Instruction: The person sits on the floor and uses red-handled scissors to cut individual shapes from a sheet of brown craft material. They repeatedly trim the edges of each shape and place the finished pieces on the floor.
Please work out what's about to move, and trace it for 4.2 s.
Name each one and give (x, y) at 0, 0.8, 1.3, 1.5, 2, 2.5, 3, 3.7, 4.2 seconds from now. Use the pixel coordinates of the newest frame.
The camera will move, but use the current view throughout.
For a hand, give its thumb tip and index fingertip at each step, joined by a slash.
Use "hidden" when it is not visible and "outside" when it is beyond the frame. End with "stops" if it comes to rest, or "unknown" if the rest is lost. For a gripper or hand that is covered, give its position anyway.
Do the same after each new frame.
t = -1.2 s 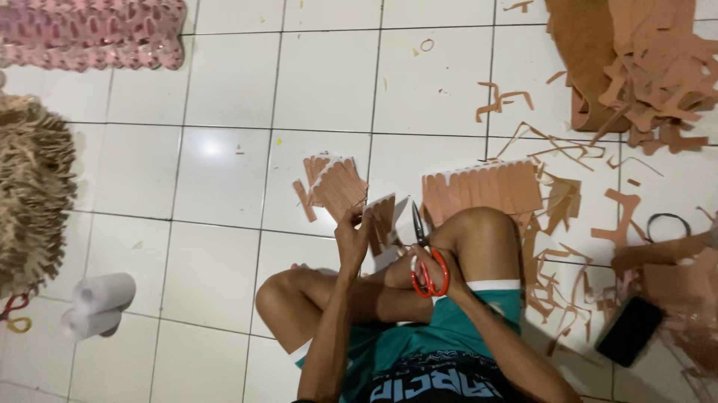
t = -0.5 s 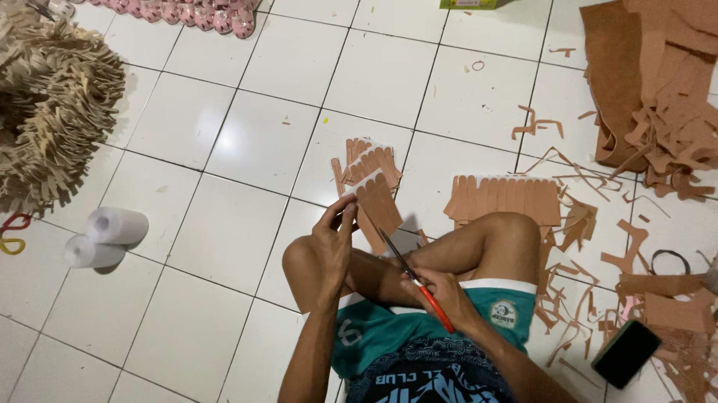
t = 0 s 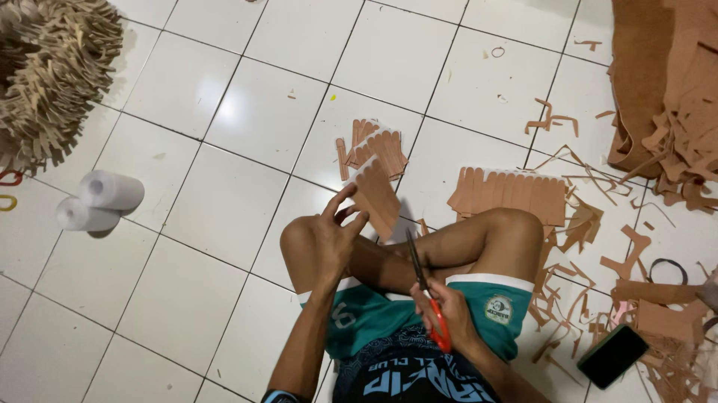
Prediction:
red-handled scissors: (426, 293) (432, 280) (435, 282) (432, 280) (438, 278) (437, 280) (437, 280) (456, 274) (453, 275)
small brown scalloped sheet with white backing: (376, 198) (404, 181) (407, 181) (406, 180) (422, 191) (423, 202) (421, 203) (406, 225) (420, 218)
left hand: (366, 213)/(354, 184) (392, 217)/(375, 170) (392, 218)/(378, 171) (392, 215)/(376, 170) (406, 229)/(393, 181) (404, 229)/(392, 184) (404, 233)/(394, 188) (391, 224)/(383, 199) (434, 251)/(436, 225)
right hand: (410, 291)/(408, 289) (419, 283)/(410, 270) (417, 282)/(416, 282) (418, 281)/(418, 284) (419, 275)/(421, 281) (419, 281)/(419, 284) (419, 281)/(419, 287) (436, 275)/(453, 259) (455, 290)/(470, 270)

